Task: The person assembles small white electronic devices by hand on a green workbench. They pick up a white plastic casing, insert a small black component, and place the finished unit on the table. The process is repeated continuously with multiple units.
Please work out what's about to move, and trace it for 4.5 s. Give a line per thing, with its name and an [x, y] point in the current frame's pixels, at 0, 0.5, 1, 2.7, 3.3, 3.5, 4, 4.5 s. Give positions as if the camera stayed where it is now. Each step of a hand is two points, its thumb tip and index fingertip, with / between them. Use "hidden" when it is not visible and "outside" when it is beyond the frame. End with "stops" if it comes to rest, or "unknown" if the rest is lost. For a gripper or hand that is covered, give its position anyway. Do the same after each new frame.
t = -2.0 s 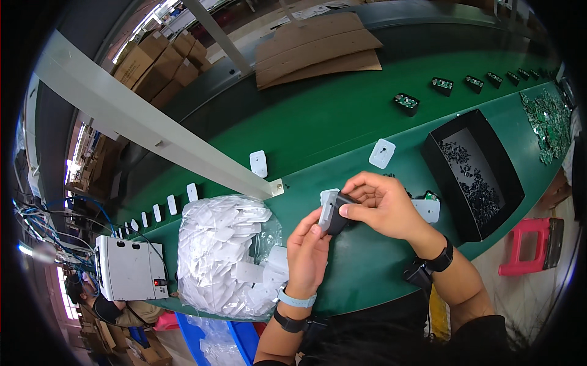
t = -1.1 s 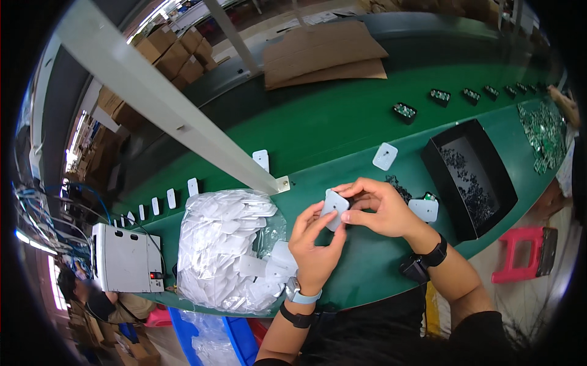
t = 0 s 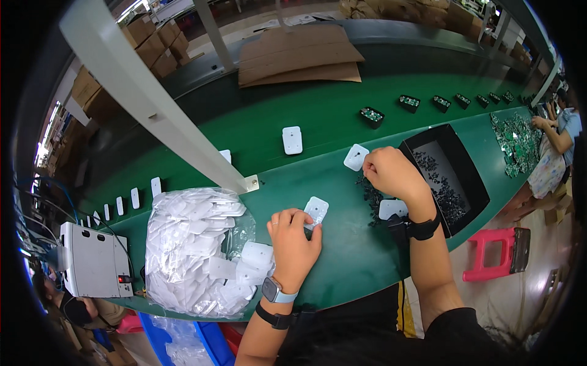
white plastic cover: [316, 211] [314, 211] [304, 210] [295, 216] [282, 210] [288, 210] [294, 206] [303, 207]
black housing with circuit board: [371, 116] [371, 116] [371, 116] [371, 116] [317, 146] [317, 189] [325, 204] [318, 205]
left hand: [315, 226]/[309, 223] [312, 223]/[305, 213] [308, 223]/[294, 199] [295, 215]/[299, 210] [286, 209]/[291, 202] [285, 212]/[294, 205] [276, 209]/[292, 197] [293, 213]/[301, 199]
right hand: [370, 169]/[369, 170] [360, 181]/[361, 181] [350, 188]/[350, 183] [303, 202]/[307, 185] [322, 155]/[325, 134] [324, 205]/[325, 172] [321, 201]/[323, 187] [313, 209]/[315, 191]

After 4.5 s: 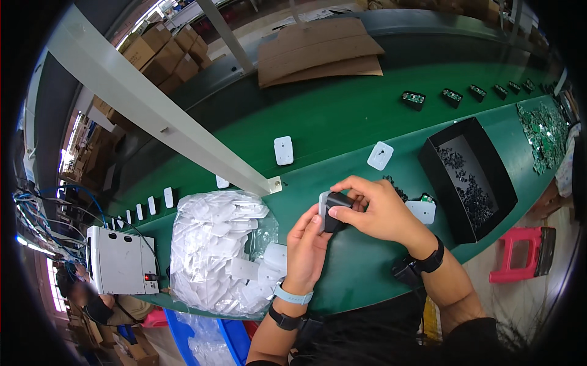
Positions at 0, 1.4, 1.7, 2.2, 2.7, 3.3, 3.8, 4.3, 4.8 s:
white plastic cover: [324, 210] [322, 142] [311, 146] stops
white plastic cover: hidden hidden hidden hidden hidden hidden hidden [288, 298] [299, 259]
white plastic cover: hidden hidden hidden [306, 262] [307, 259] [310, 246] stops
left hand: [316, 216]/[325, 201] [339, 225]/[334, 216] [327, 228]/[321, 218] [295, 251]/[274, 233] [309, 276]/[291, 262] [308, 258]/[296, 233] [301, 239]/[298, 228] [288, 293]/[289, 292] [292, 243]/[294, 244]
right hand: [334, 213]/[337, 194] [330, 136]/[331, 122] [368, 135]/[370, 138] [396, 168]/[396, 171] [397, 179]/[399, 176] [394, 182]/[394, 173] [395, 181]/[394, 173] [393, 177]/[401, 177] [389, 171]/[394, 170]

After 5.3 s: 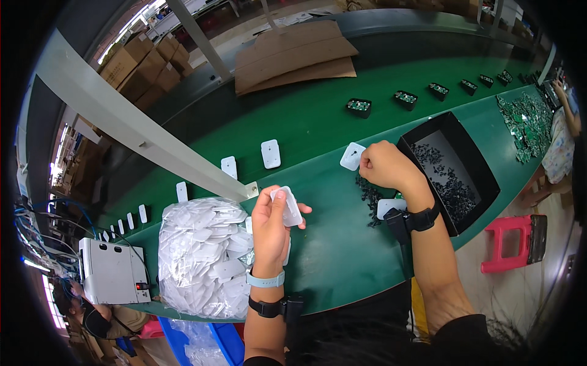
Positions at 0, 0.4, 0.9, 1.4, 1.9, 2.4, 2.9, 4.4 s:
white plastic cover: [288, 207] [294, 202] [305, 204] [313, 201] [310, 200] [307, 198] [307, 204] [307, 192]
black housing with circuit board: [359, 108] [359, 108] [359, 108] [359, 108] [359, 108] [359, 108] [359, 108] [324, 194]
left hand: [279, 191]/[287, 192] [297, 206]/[298, 193] [310, 207]/[308, 194] [316, 209]/[313, 192] [315, 211]/[312, 191] [313, 208]/[310, 190] [306, 206]/[311, 199] [294, 203]/[303, 186]
right hand: [368, 168]/[369, 170] [379, 179]/[376, 179] [368, 182]/[367, 180] [335, 198]/[335, 192] [324, 199]/[325, 193] [321, 196]/[321, 187] [319, 196]/[316, 176] [324, 194]/[325, 176]

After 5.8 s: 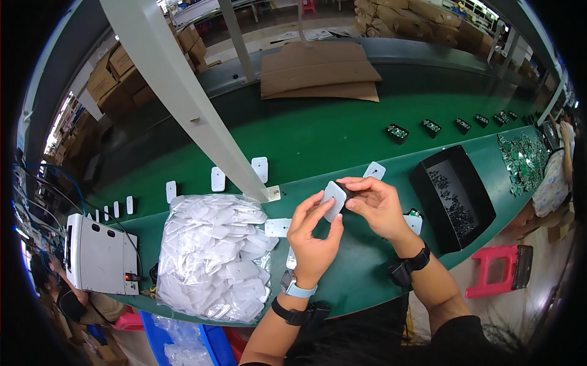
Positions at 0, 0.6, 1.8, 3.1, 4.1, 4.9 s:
white plastic cover: [333, 201] [338, 205] [343, 206] [307, 157] stops
white plastic cover: [278, 228] [278, 228] [278, 228] hidden hidden [311, 234]
left hand: [337, 218]/[332, 199] [337, 225]/[332, 208] [340, 219]/[327, 200] [307, 232]/[296, 217] [271, 220]/[269, 208] [301, 209]/[315, 219]
right hand: [349, 204]/[347, 189] [346, 219]/[350, 202] [335, 216]/[337, 186] [332, 143]/[334, 124] [388, 191]/[383, 191] [390, 194]/[391, 192]

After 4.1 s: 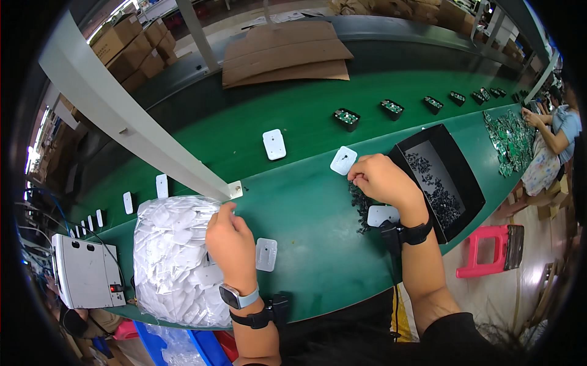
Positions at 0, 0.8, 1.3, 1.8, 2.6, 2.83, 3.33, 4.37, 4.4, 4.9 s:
white plastic cover: hidden [276, 234] [297, 208] [300, 212] [299, 210] [299, 210] [298, 209] [295, 213] stops
left hand: [234, 219]/[231, 207] [261, 206]/[278, 215] [302, 217]/[292, 194] [310, 230]/[295, 190] [304, 221]/[300, 197] [304, 221]/[301, 197] [302, 219]/[300, 197] [298, 215]/[297, 202] [297, 214]/[297, 203] [303, 214]/[306, 211]
right hand: [361, 178]/[355, 178] [363, 181]/[364, 179] [323, 211]/[323, 208] [316, 217]/[317, 212] [314, 212]/[317, 206] [313, 210]/[318, 205] [313, 209]/[315, 204] [307, 214]/[303, 200] [306, 215]/[302, 201] [312, 215]/[307, 198]

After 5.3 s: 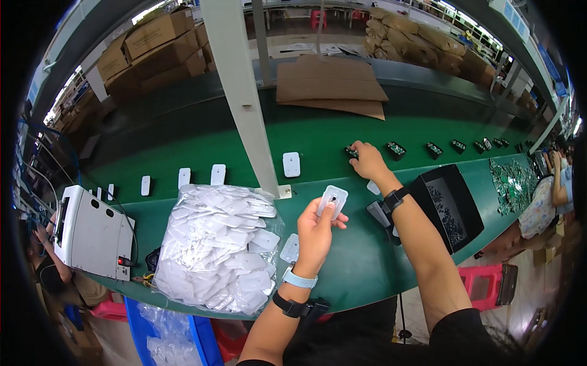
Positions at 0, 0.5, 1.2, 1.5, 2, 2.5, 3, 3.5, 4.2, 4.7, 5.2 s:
white plastic cover: [292, 164] [292, 164] [292, 164] [292, 164] [292, 164] [292, 164] [309, 182] [329, 203] [336, 210] [347, 218] [334, 206]
black housing with circuit board: hidden hidden hidden hidden hidden hidden hidden [314, 195] [327, 204] [337, 211] [332, 197]
white plastic cover: [332, 202] [325, 199] [346, 201] [349, 202] [345, 202] [331, 160] [322, 159] stops
black housing with circuit board: [352, 153] [368, 180] [382, 181] [378, 184] [366, 184] hidden hidden hidden hidden hidden hidden
left hand: [332, 202]/[337, 200] [313, 202]/[324, 196] [337, 218]/[338, 201] [340, 219]/[341, 202] [342, 221]/[334, 199] [349, 217]/[344, 206] [337, 214]/[333, 208] [314, 206]/[306, 187] [327, 211]/[320, 190] [326, 220]/[323, 196] [325, 212]/[315, 192]
right hand: [350, 163]/[353, 145] [366, 193]/[360, 173] [356, 209]/[358, 195] [354, 213]/[355, 194] [346, 215]/[346, 191] [338, 160]/[334, 147] [278, 181]/[265, 162] [336, 225]/[326, 193] [340, 229]/[339, 193] [343, 220]/[343, 195] [335, 209]/[334, 187]

